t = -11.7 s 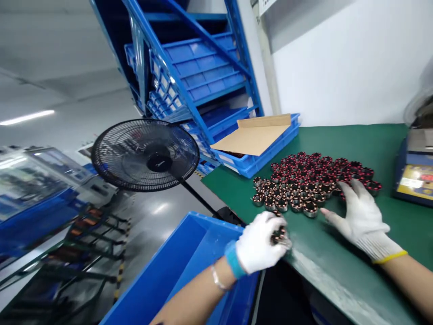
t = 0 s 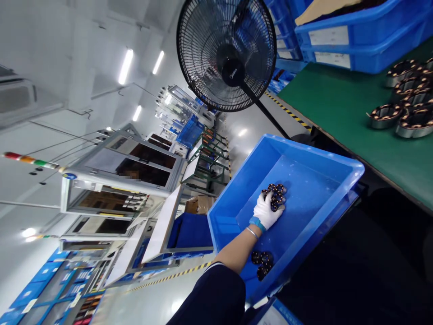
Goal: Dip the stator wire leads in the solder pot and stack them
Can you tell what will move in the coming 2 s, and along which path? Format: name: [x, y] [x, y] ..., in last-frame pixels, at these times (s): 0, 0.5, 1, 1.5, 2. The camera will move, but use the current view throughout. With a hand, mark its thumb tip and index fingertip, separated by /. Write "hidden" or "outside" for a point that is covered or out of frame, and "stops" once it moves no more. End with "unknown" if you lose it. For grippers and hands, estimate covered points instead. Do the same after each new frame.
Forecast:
bunch of copper-wound stators: [273, 199] [270, 199] [264, 183] outside outside
left hand: [282, 209]/[272, 192] [280, 205]/[274, 200] [270, 182]/[267, 180] outside outside

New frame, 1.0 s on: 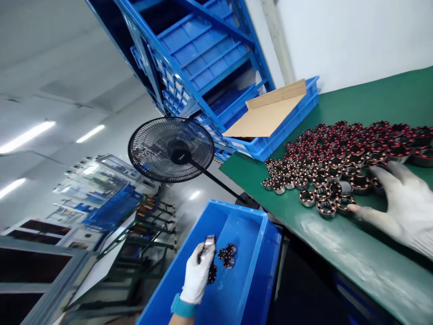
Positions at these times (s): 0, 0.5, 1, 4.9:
bunch of copper-wound stators: [207, 248] [295, 212] [298, 205] hidden
left hand: [212, 245]/[211, 244] [305, 228]/[298, 211] [315, 225]/[301, 185] unknown
right hand: [349, 198]/[371, 167] [363, 193]/[335, 183] [356, 189]/[337, 184] [324, 221]/[337, 177]

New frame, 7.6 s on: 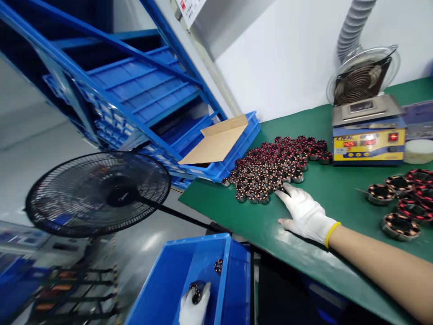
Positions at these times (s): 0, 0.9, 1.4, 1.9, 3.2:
bunch of copper-wound stators: [197, 292] [291, 210] [289, 209] [286, 208] hidden
single copper-wound stator: [219, 266] [219, 266] [219, 266] [223, 253] hidden
left hand: [205, 284]/[202, 288] [297, 238]/[284, 197] outside/[206, 305] [226, 252]/[223, 248] [362, 217]/[359, 188]
right hand: [281, 219]/[278, 192] [296, 195]/[298, 171] unknown

